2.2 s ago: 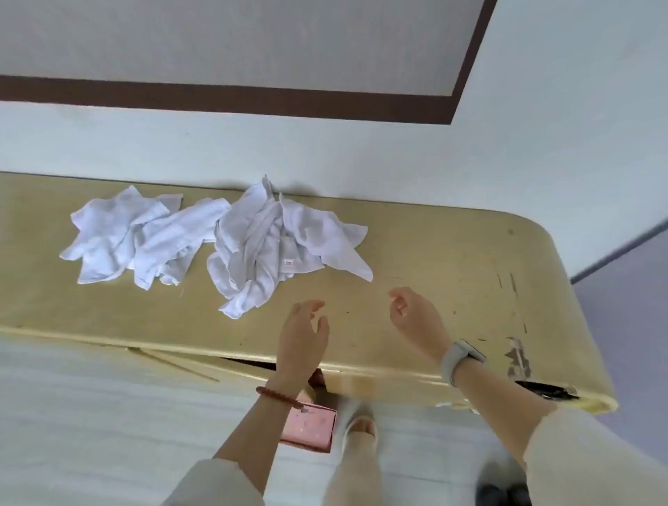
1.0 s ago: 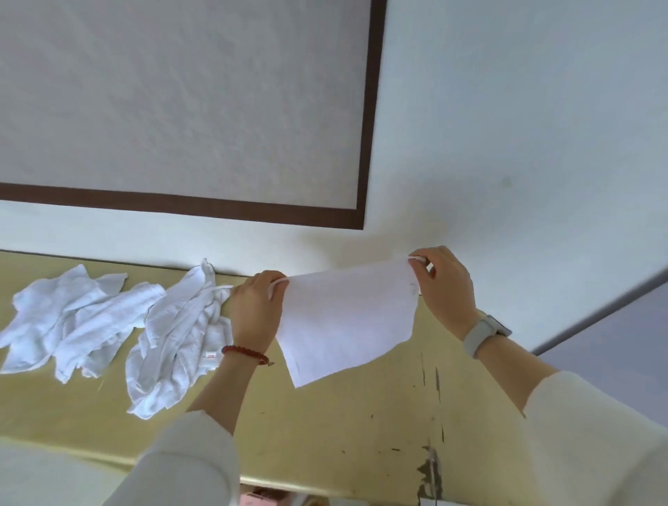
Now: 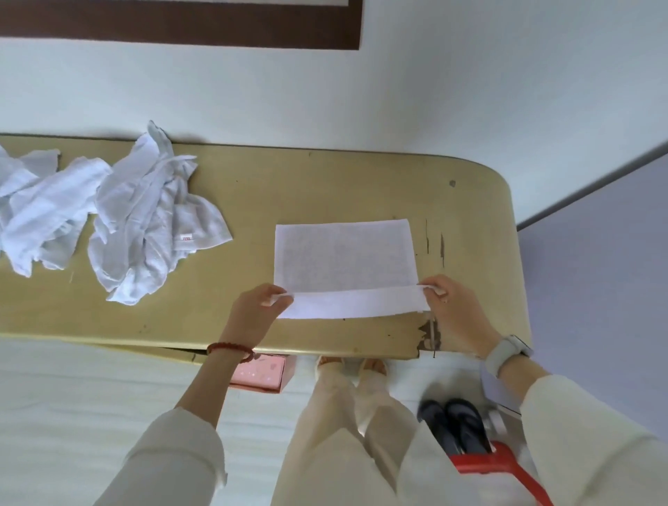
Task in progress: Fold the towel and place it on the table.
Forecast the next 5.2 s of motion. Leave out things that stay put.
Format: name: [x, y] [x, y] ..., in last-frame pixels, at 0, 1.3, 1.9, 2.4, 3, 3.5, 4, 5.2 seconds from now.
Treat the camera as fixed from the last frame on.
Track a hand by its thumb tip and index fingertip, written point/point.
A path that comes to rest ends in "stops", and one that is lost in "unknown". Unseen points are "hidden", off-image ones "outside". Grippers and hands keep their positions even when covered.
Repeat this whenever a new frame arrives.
small white towel: [347, 267] [339, 246] [336, 243] [333, 244] [305, 253] [298, 251] [303, 255] [317, 266]
left hand: [289, 296]/[288, 295] [313, 225]/[315, 226] [310, 217]/[312, 224] [296, 237]/[300, 228] [270, 233]/[278, 217] [336, 297]/[323, 271] [347, 315]/[340, 304] [302, 297]/[303, 296]
right hand: [428, 286]/[417, 284] [351, 224]/[348, 227] [350, 217]/[348, 225] [356, 224]/[347, 224] [353, 259]/[343, 250] [368, 276]/[360, 272] [378, 286]/[365, 284] [354, 282]/[366, 289]

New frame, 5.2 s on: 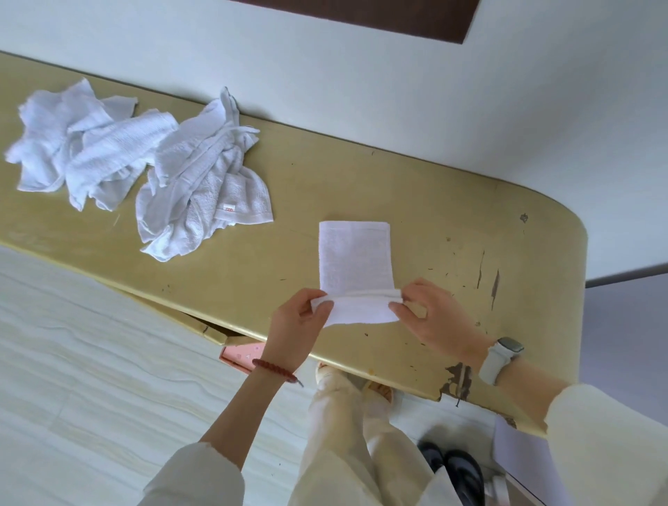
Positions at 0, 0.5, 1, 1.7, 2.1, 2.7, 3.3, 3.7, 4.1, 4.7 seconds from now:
small white towel: [356, 271] [356, 255] [363, 247] [362, 249] [362, 255] [318, 263] outside outside outside hidden
left hand: [329, 300]/[330, 299] [324, 226]/[321, 224] [316, 232]/[309, 221] [348, 268]/[334, 242] [326, 245]/[324, 249] [285, 264]/[269, 254] outside outside unknown
right hand: [390, 299]/[400, 310] [386, 221]/[384, 225] [386, 221]/[400, 209] [375, 239]/[370, 216] [392, 247]/[393, 256] [343, 248]/[342, 242] outside outside outside unknown

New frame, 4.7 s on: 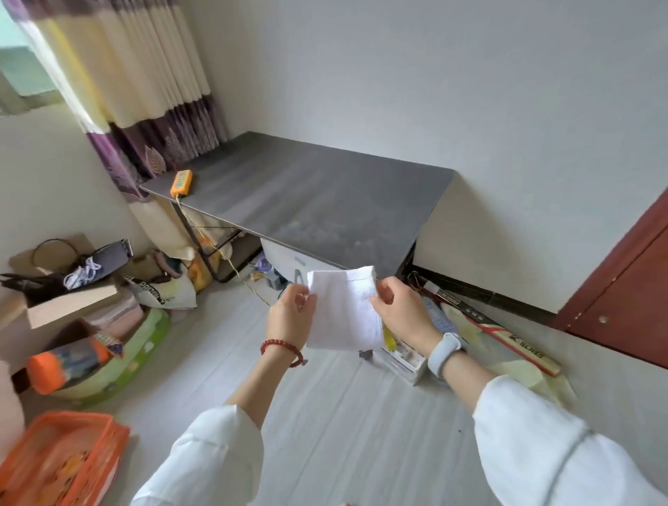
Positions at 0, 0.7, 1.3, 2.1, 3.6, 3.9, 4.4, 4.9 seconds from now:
small white towel: [343, 309] [318, 188] [343, 167] [347, 166] hidden hidden hidden hidden
left hand: [311, 294]/[308, 292] [303, 180]/[303, 181] [333, 159]/[334, 162] [342, 165]/[342, 158] unknown
right hand: [372, 295]/[376, 294] [333, 184]/[334, 184] [356, 165]/[357, 167] [353, 165]/[358, 160] unknown

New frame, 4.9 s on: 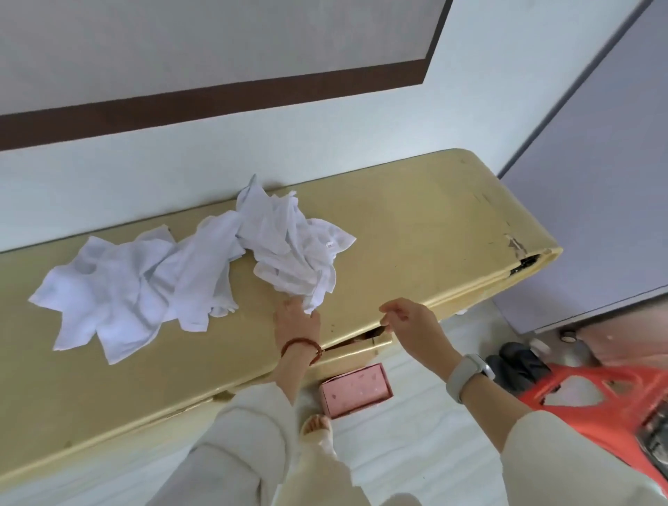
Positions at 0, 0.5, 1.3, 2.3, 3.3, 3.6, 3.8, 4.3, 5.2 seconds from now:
small white towel: [292, 250] [317, 214] [467, 133] [456, 226] [440, 233] stops
left hand: [310, 310]/[303, 303] [346, 198]/[356, 196] [458, 91]/[455, 94] [429, 229]/[430, 229] [401, 204]/[396, 206] [428, 198]/[425, 205] [428, 204]/[425, 208] [422, 203]/[425, 206] [428, 195]/[428, 203]
right hand: [392, 313]/[377, 311] [371, 207]/[354, 167] [550, 61]/[537, 67] [516, 224]/[525, 236] [483, 198]/[482, 197] [461, 193]/[454, 197] [451, 201]/[448, 203] [450, 199]/[448, 203] [450, 193]/[447, 202]

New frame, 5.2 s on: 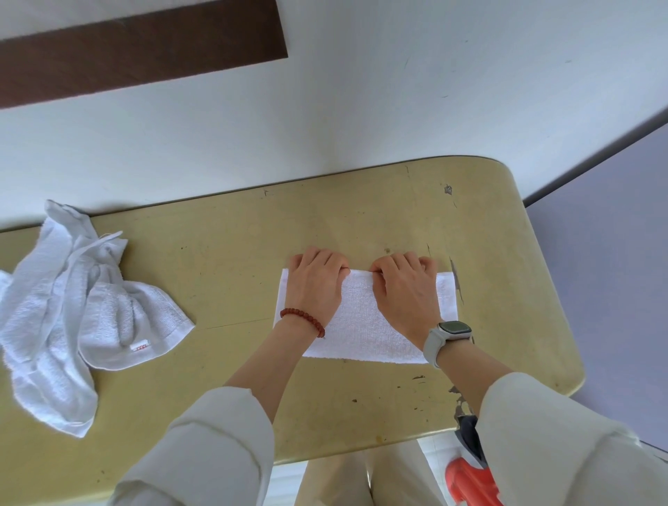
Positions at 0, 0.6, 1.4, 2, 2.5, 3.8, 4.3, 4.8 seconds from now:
small white towel: [363, 315] [364, 314] [301, 318] [295, 320] [291, 311] [310, 329] stops
left hand: [339, 265]/[340, 277] [343, 301]/[336, 280] [282, 313]/[278, 283] [345, 394]/[327, 391] [313, 385]/[320, 365] [257, 313]/[257, 327] [258, 313]/[256, 332] [291, 369]/[288, 375]
right hand: [382, 268]/[379, 275] [395, 294]/[387, 273] [399, 341]/[386, 335] [388, 342]/[392, 356] [390, 344]/[370, 339] [320, 275]/[328, 280] [327, 281]/[339, 272] [302, 345]/[281, 325]

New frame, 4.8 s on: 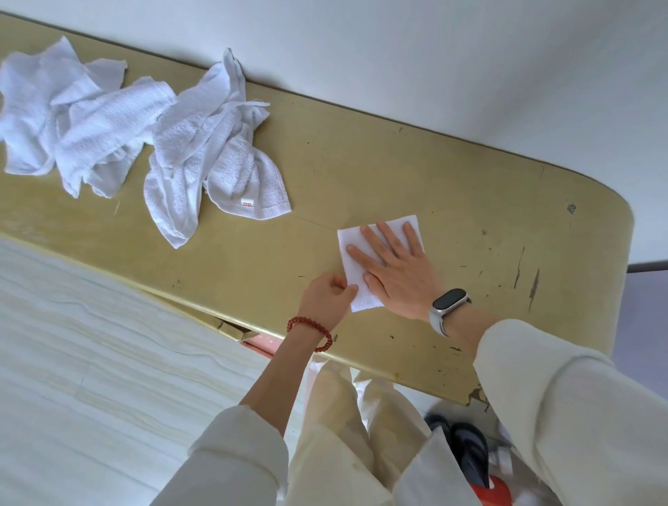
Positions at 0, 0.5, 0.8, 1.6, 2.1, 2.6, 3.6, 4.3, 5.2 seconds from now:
small white towel: [382, 262] [381, 263] [381, 262] [379, 259] [367, 238] outside outside outside outside
left hand: [354, 284]/[349, 288] [356, 280]/[347, 252] [377, 284]/[350, 253] [340, 259]/[337, 258] [312, 239]/[327, 242] outside unknown
right hand: [370, 272]/[357, 248] [397, 264]/[389, 236] [402, 266]/[404, 231] [409, 244]/[414, 250] [398, 208]/[388, 190] [12, 385]/outside outside outside outside

